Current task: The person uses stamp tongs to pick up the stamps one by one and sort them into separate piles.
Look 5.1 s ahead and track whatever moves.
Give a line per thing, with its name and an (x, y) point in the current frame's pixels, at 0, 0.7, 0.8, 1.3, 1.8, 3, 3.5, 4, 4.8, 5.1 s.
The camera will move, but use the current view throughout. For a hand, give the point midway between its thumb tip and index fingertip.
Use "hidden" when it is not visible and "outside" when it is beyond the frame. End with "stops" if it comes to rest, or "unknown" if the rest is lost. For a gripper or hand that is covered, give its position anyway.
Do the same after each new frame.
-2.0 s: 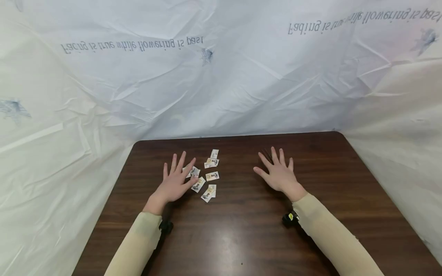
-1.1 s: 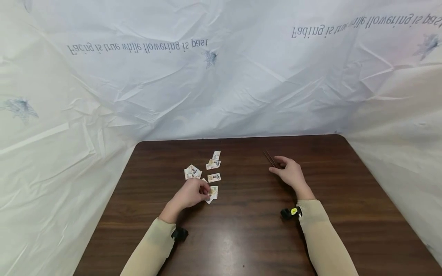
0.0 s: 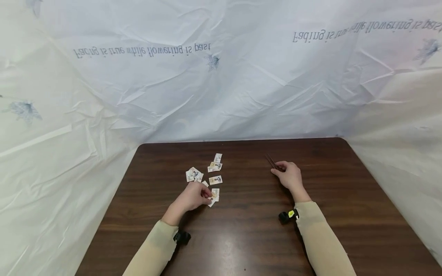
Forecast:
metal stamp tongs: (274, 164) (270, 164) (269, 164) (272, 161) (266, 164) (229, 197) (227, 199) (224, 200) stops
right hand: (277, 167) (277, 167) (277, 168) (280, 166) (271, 168) (233, 201) (232, 204) (229, 206) stops

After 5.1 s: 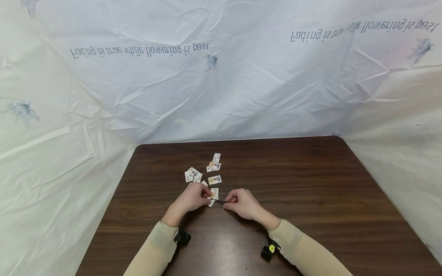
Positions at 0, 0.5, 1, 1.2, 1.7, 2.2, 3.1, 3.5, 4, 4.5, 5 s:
metal stamp tongs: (222, 201) (240, 192) (260, 191) (259, 191) (257, 193) (256, 194) (257, 194) (257, 194) (258, 194) (269, 185) (295, 176)
white and orange illustrated stamp: (211, 199) (229, 192) (248, 194) (248, 192) (247, 192) (247, 192) (247, 192) (248, 192) (248, 192) (258, 181) (283, 171)
left hand: (212, 202) (225, 198) (250, 197) (249, 198) (249, 197) (248, 198) (248, 198) (248, 198) (249, 198) (249, 195) (241, 186)
right hand: (225, 208) (246, 196) (266, 193) (265, 192) (264, 196) (262, 198) (264, 199) (264, 199) (264, 198) (275, 189) (300, 180)

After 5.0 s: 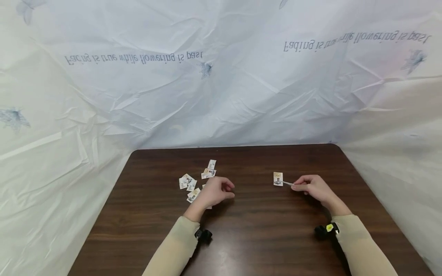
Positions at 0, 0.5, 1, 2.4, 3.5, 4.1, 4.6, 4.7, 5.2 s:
metal stamp tongs: (290, 184) (305, 180) (310, 179) (309, 178) (308, 178) (250, 186) (229, 189) (227, 188) (221, 186)
white and orange illustrated stamp: (278, 179) (294, 176) stops
left hand: (235, 193) (207, 188) stops
right hand: (295, 188) (312, 185) (316, 183) (315, 182) (311, 181) (256, 190) (233, 193) (230, 192) (225, 191)

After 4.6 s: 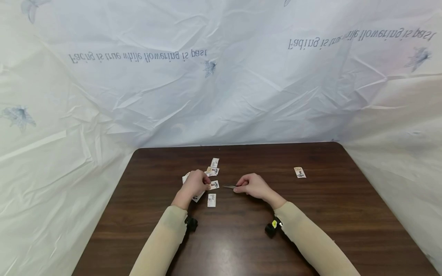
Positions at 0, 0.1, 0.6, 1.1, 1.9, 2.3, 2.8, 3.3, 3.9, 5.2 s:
metal stamp tongs: (232, 187) (230, 187) (224, 185) (224, 185) (224, 185) (226, 186) (243, 186) (253, 192) (252, 193) (251, 185)
white and orange illustrated stamp: (213, 185) (213, 185) (213, 185) (212, 185) (213, 185) (214, 185) (232, 183) (241, 188) stops
left hand: (211, 188) (211, 187) (211, 187) (210, 188) (211, 187) (212, 186) (228, 185) (240, 190) stops
right hand: (236, 191) (234, 191) (228, 189) (227, 188) (228, 189) (229, 190) (247, 191) (257, 197) (257, 198) (255, 187)

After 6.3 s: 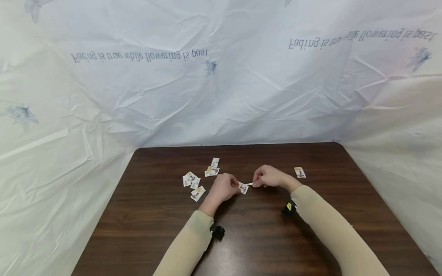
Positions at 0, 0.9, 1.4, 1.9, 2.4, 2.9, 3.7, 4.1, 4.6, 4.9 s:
metal stamp tongs: (251, 184) (252, 195) (251, 195) (252, 195) (250, 195) (251, 195) (252, 196) (253, 195) (256, 194) (261, 190)
right hand: (256, 187) (256, 200) (256, 200) (257, 199) (257, 199) (257, 199) (258, 200) (259, 199) (262, 197) (267, 194)

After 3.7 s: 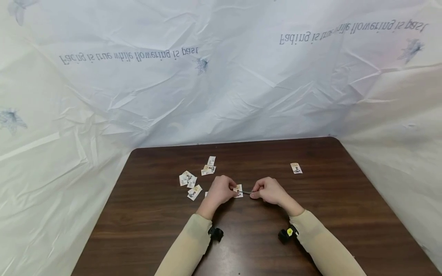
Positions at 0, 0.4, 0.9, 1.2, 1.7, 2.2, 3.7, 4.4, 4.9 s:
metal stamp tongs: (247, 193) (248, 192) (252, 191) (257, 187) (270, 184) (287, 180) (314, 173) stops
white and orange illustrated stamp: (238, 191) (239, 191) (242, 189) (246, 185) (260, 181) (277, 175) (304, 168) stops
left hand: (239, 193) (239, 193) (239, 192) (239, 191) (240, 191) (241, 189) (195, 196) stops
right hand: (254, 196) (254, 196) (258, 194) (263, 191) (276, 188) (293, 183) (319, 178) (321, 180) (322, 181)

